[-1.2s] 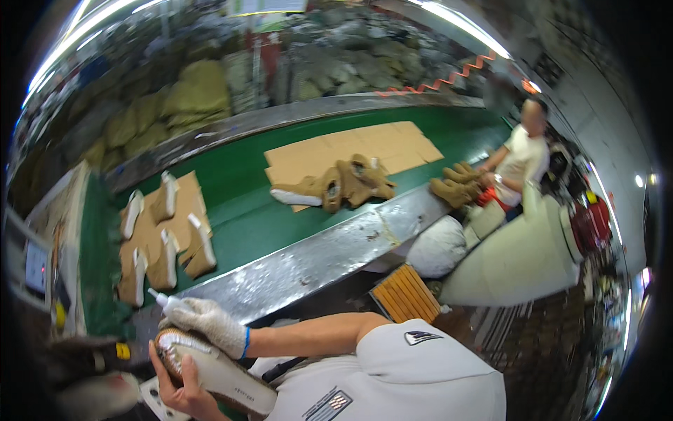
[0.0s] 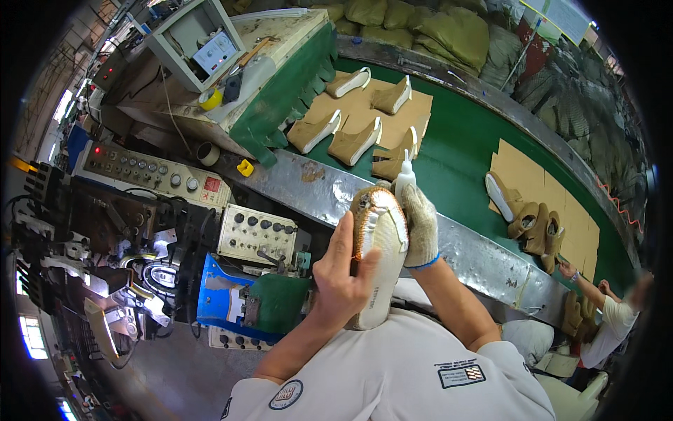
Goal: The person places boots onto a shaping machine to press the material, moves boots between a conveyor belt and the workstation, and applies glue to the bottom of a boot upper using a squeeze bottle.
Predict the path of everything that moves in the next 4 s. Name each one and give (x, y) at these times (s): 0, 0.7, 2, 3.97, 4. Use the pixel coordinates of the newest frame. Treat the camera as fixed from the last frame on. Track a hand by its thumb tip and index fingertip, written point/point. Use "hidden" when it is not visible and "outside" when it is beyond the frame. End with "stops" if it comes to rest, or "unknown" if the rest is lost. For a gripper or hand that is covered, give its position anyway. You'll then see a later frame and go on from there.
tan boot with white insole: (376, 250) (364, 250) (448, 178) (438, 175) (438, 175)
white glue squeeze bottle: (405, 181) (390, 176) (466, 170) hidden hidden
tan boot with white edging: (395, 158) (395, 158) (395, 158) (418, 174) (417, 173)
left hand: (377, 249)/(346, 214) (336, 253)/(355, 231) (451, 164)/(444, 163) (232, 178)/(226, 176) (230, 180)/(224, 178)
right hand: (413, 182)/(386, 181) (394, 178)/(371, 182) (464, 171)/(462, 169) (416, 158)/(416, 159) (415, 157)/(415, 159)

